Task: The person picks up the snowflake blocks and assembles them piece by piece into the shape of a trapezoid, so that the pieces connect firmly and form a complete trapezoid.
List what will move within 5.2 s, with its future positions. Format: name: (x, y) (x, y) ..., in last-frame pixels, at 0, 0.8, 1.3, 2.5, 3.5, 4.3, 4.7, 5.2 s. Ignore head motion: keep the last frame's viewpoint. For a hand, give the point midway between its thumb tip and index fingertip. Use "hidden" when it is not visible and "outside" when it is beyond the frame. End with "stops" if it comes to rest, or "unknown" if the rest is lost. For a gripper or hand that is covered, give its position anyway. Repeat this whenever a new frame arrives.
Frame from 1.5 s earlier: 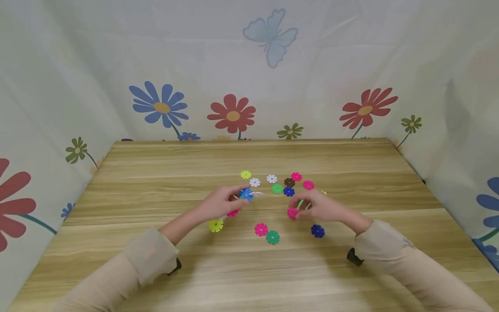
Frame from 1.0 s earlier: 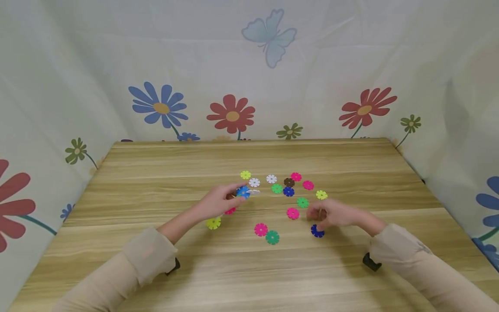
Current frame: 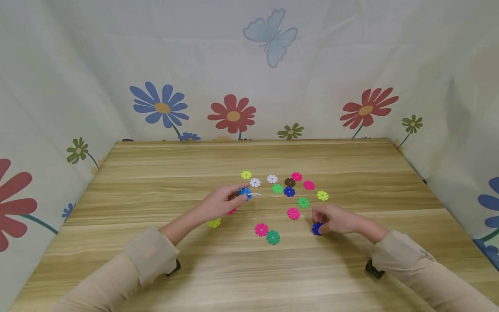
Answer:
multicolored snowflake block chain: (242, 195) (248, 197) (249, 198) (251, 197) (246, 216) (243, 214) stops
dark blue snowflake block: (317, 229) (290, 207) (277, 202) (274, 199) (267, 198) (261, 197) stops
left hand: (245, 191) (249, 195) (251, 195) (251, 194) (260, 201) (253, 201) (253, 199) (253, 195)
right hand: (312, 225) (286, 203) (273, 200) (270, 196) (263, 194) (285, 179) (288, 183) (284, 190)

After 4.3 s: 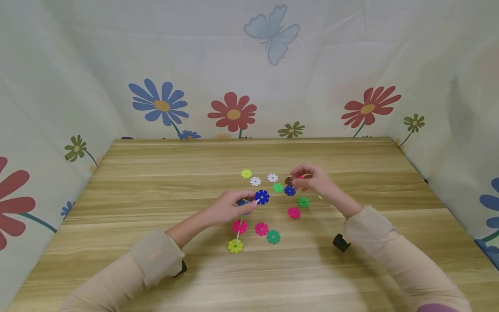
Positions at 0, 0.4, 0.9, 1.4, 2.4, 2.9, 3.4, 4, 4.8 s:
light green snowflake block: (304, 202) (304, 202) (304, 202) (304, 202) (306, 203) (291, 195) (277, 194) (275, 197) (271, 201)
right hand: (285, 178) (288, 182) (285, 189) (289, 196) (299, 202) (285, 193) (271, 193) (269, 197) (265, 200)

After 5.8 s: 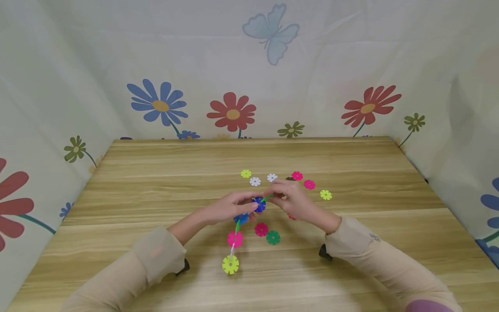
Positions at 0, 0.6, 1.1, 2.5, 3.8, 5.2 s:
multicolored snowflake block chain: (242, 219) (235, 219) (233, 219) stops
pink snowflake block: (292, 217) (292, 217) (294, 213) (293, 210) (276, 203) (273, 203)
right hand: (260, 197) (277, 203) (287, 209) (287, 208) (271, 200) (267, 201)

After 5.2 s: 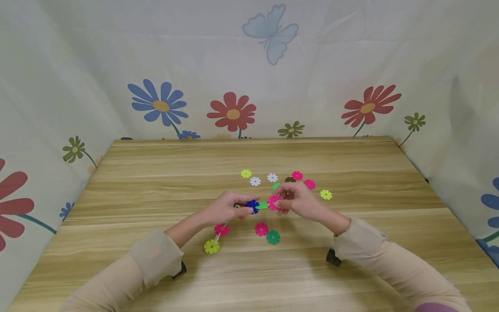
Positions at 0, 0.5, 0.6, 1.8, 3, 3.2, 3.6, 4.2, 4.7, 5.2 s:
multicolored snowflake block chain: (231, 220) (230, 222) (232, 224) (228, 216) (226, 217) (229, 220) (236, 225) (242, 229) (247, 229) (249, 229)
dark blue snowflake block: (253, 206) (251, 207) (251, 206) (239, 201) (234, 199) (234, 201) (238, 205) (243, 208) (246, 209) (247, 208)
light green snowflake block: (263, 205) (261, 207) (260, 206) (244, 190) (237, 190) (237, 190) (239, 194) (244, 197) stops
pink snowflake block: (274, 203) (270, 202) (269, 200) (248, 182) (240, 180) (237, 182) (240, 185) (244, 188) stops
pink snowflake block: (261, 229) (261, 229) (261, 229) (261, 229) (262, 229) (266, 224) (266, 212) (263, 196) (256, 192) (254, 191)
left hand: (253, 203) (256, 206) (257, 205) (243, 181) (236, 179) (235, 181) (237, 185) (242, 187) stops
right hand: (268, 201) (264, 199) (264, 196) (260, 201) (255, 228) (259, 223) (260, 208) (259, 193) (253, 192) (252, 194)

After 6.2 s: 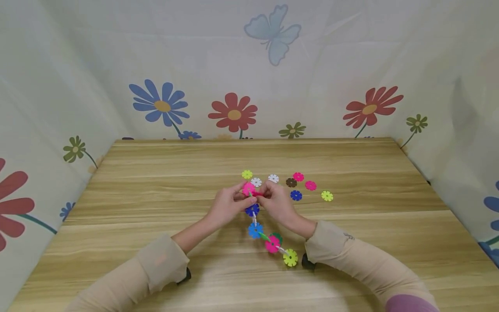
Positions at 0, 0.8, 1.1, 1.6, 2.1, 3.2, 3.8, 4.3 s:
multicolored snowflake block chain: (255, 231) (249, 232) (243, 231) (240, 231) (240, 231) (247, 229) stops
dark blue snowflake block: (253, 209) (249, 211) (243, 209) (240, 209) (239, 209) (245, 208) stops
light green snowflake block: (250, 197) (249, 199) (243, 198) (240, 198) (239, 198) (243, 198) stops
pink snowflake block: (249, 189) (247, 189) (242, 188) (239, 189) (238, 189) (241, 188) stops
pink snowflake block: (258, 194) (256, 196) (250, 195) (247, 196) (246, 196) (250, 194) stops
teal green snowflake block: (278, 238) (278, 238) (278, 238) (278, 238) (278, 240) (271, 204) (263, 199) (261, 198)
right hand: (252, 196) (253, 199) (263, 214) (269, 236) (271, 239) (266, 200) (260, 196) (258, 194)

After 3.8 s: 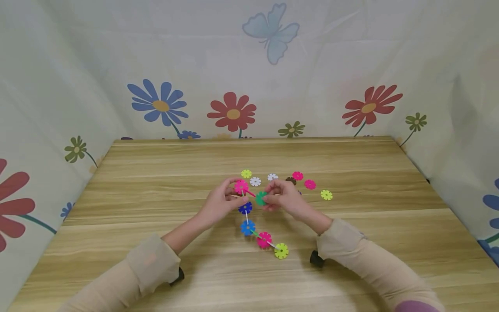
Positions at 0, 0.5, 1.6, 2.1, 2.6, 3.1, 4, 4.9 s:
multicolored snowflake block chain: (248, 228) (249, 227) (253, 226) (263, 220) (266, 219) (267, 222) (259, 226) (260, 225)
dark blue snowflake block: (245, 207) (246, 207) (247, 208) (254, 209) (255, 210) (254, 213) (247, 214) (247, 214)
pink snowflake block: (241, 186) (241, 187) (241, 188) (238, 195) (240, 199) (240, 202) (234, 200) (234, 200)
pink snowflake block: (250, 193) (251, 194) (251, 194) (249, 197) (250, 199) (249, 202) (243, 201) (243, 201)
left hand: (242, 188) (242, 187) (240, 189) (246, 198) (251, 200) (251, 204) (247, 201) (246, 200)
right hand: (259, 195) (257, 194) (257, 195) (258, 194) (258, 197) (256, 199) (287, 190) (318, 192)

